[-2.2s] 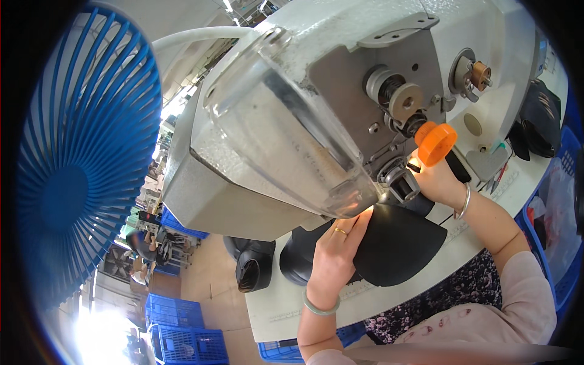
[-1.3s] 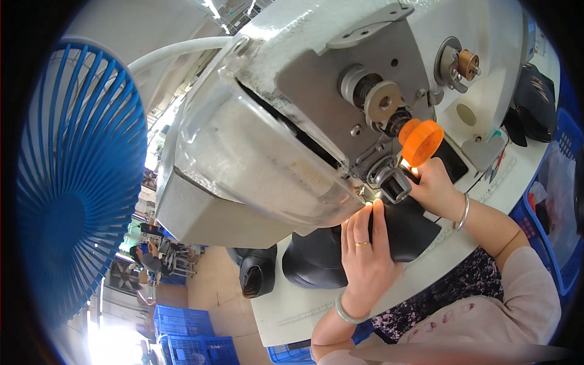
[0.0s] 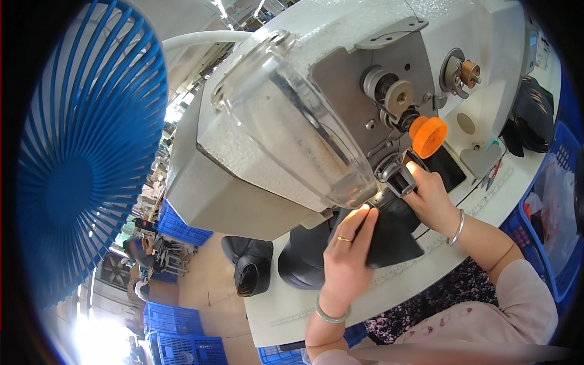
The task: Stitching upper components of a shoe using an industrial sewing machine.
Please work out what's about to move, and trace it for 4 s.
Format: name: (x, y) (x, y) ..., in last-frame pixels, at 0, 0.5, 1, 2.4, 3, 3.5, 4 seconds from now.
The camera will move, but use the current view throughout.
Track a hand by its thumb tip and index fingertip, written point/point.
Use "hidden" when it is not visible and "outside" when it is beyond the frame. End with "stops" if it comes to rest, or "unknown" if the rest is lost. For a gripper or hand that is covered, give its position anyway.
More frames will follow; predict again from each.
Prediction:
left hand: (370, 244)/(373, 213) (358, 245)/(373, 213) (351, 243)/(370, 211) (353, 249)/(372, 212) (350, 245)/(369, 207) (354, 248)/(373, 214) (357, 250)/(375, 213)
right hand: (389, 183)/(404, 182) (390, 183)/(402, 182) (388, 182)/(403, 181) (385, 177)/(397, 171) (386, 174)/(399, 162) (384, 173)/(396, 166) (382, 172)/(394, 166)

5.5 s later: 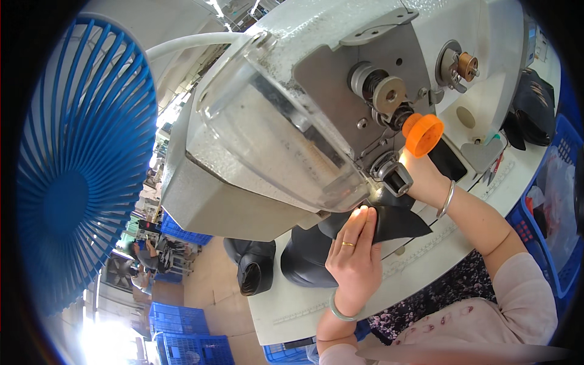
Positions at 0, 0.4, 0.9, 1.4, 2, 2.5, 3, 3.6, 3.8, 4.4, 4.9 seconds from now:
black leather shoe upper: (393, 214) (394, 211) (393, 206) (388, 211) (392, 206) (390, 206) (388, 206) (391, 207) (390, 206) (384, 206) (391, 204)
left hand: (371, 240)/(372, 210) (372, 236)/(373, 207) (367, 232)/(369, 203) (365, 232)/(367, 207) (369, 229)/(375, 206) (362, 229)/(369, 204) (358, 227)/(366, 202) (364, 230)/(374, 206) (363, 230)/(373, 205) (353, 226)/(366, 202) (364, 227)/(367, 205)
right hand: (376, 163)/(388, 159) (379, 160)/(386, 156) (383, 161)/(386, 157) (384, 160)/(389, 157) (381, 158)/(385, 154) (383, 155)/(387, 152) (383, 157)/(399, 152) (384, 174)/(404, 160) (384, 173)/(406, 163) (389, 180)/(411, 170) (397, 207)/(416, 210)

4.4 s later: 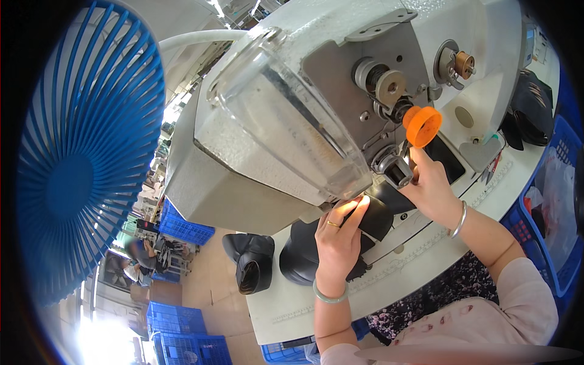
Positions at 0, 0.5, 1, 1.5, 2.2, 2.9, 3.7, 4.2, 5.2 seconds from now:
black leather shoe upper: (383, 204) (390, 202) (389, 204) (385, 200) (384, 197) (383, 198) (384, 203) (384, 202) (392, 196)
left hand: (352, 224)/(365, 200) (363, 226)/(366, 203) (361, 228)/(369, 203) (363, 224)/(369, 209) (360, 216)/(365, 204) (358, 212)/(363, 202) stops
right hand: (388, 178)/(409, 169) (396, 205)/(415, 209) (391, 204)/(411, 214) (387, 204)/(408, 218) (380, 197)/(402, 210) (380, 193)/(397, 194) (380, 191)/(394, 174) (379, 189)/(388, 167) (379, 184)/(382, 165)

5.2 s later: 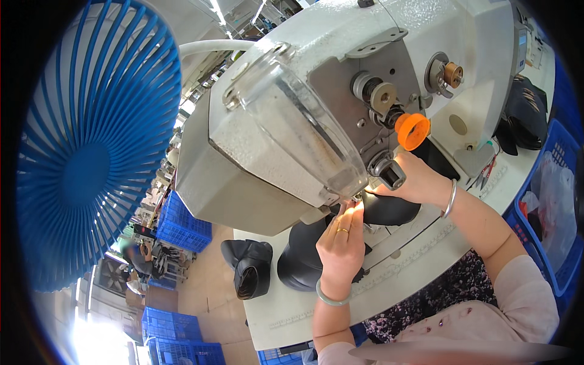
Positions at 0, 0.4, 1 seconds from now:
right hand: (376, 190)/(379, 172) (376, 189)/(380, 169) (388, 216)/(381, 186)

